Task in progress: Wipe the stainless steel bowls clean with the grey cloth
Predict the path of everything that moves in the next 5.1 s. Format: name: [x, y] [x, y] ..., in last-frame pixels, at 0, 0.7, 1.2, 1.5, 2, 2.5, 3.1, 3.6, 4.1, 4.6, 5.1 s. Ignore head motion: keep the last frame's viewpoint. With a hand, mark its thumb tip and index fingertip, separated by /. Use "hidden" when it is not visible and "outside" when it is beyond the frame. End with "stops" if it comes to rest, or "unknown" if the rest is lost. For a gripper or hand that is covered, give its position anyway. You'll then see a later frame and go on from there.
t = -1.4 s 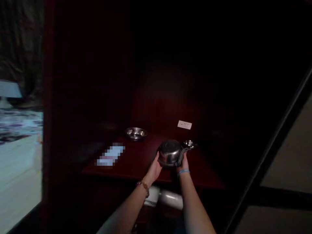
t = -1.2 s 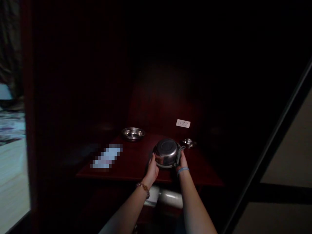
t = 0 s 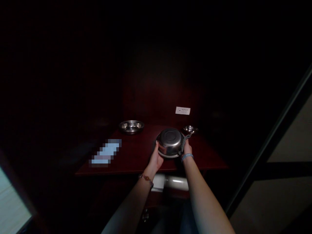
deep stainless steel bowl: [171, 142] [169, 140] [172, 143] [177, 136] [170, 141] [166, 146] [164, 148] [166, 148] [166, 150] [166, 151] [164, 152]
grey cloth: [185, 142] [179, 146] [187, 143] [188, 142] [183, 143] [180, 148] [173, 139] [173, 139] [174, 140] [171, 141] [157, 148]
left hand: [159, 143]/[164, 140] [161, 144]/[165, 142] [159, 143]/[165, 140] [159, 144]/[166, 142] [157, 145]/[160, 142] [153, 145]/[159, 142] [152, 146]/[159, 142] [152, 145]/[158, 143] stops
right hand: [187, 137]/[181, 140] [184, 143]/[176, 142] [188, 137]/[182, 138] [190, 138]/[182, 136] [185, 139]/[181, 141] [181, 141]/[179, 147] [178, 139]/[174, 134] [177, 139]/[176, 134] [177, 139]/[177, 137] [173, 142]/[175, 136] [158, 150]/[155, 144]

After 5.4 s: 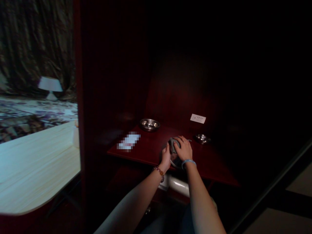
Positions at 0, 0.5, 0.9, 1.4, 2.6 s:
deep stainless steel bowl: [175, 153] [177, 152] [177, 151] [178, 152] [182, 152]
grey cloth: [173, 144] [185, 147] [173, 143] [181, 141] [173, 142]
right hand: [176, 143]/[174, 139] [186, 148]/[188, 144] [171, 150]/[169, 142] [181, 140]/[181, 138] [169, 147]/[168, 143]

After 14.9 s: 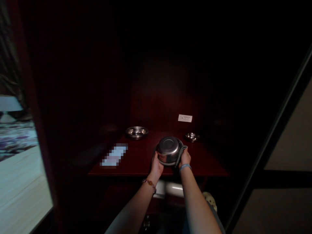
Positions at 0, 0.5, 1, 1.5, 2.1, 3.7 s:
grey cloth: [181, 153] [169, 152] [163, 150] [173, 148] [184, 152] [161, 158]
right hand: [187, 147]/[182, 148] [171, 151]/[170, 144] [159, 158]/[156, 149] [174, 146]/[174, 141] [184, 144]/[181, 149] [159, 163]/[161, 159]

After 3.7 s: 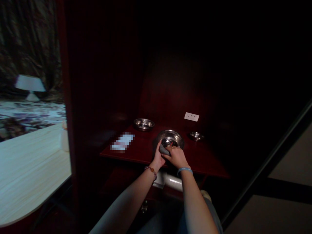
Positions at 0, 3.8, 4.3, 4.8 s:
grey cloth: [165, 150] [181, 151] [177, 150] [170, 151]
right hand: [163, 154]/[165, 151] [184, 157]/[178, 150] [179, 155]/[175, 150] [168, 152]/[168, 147]

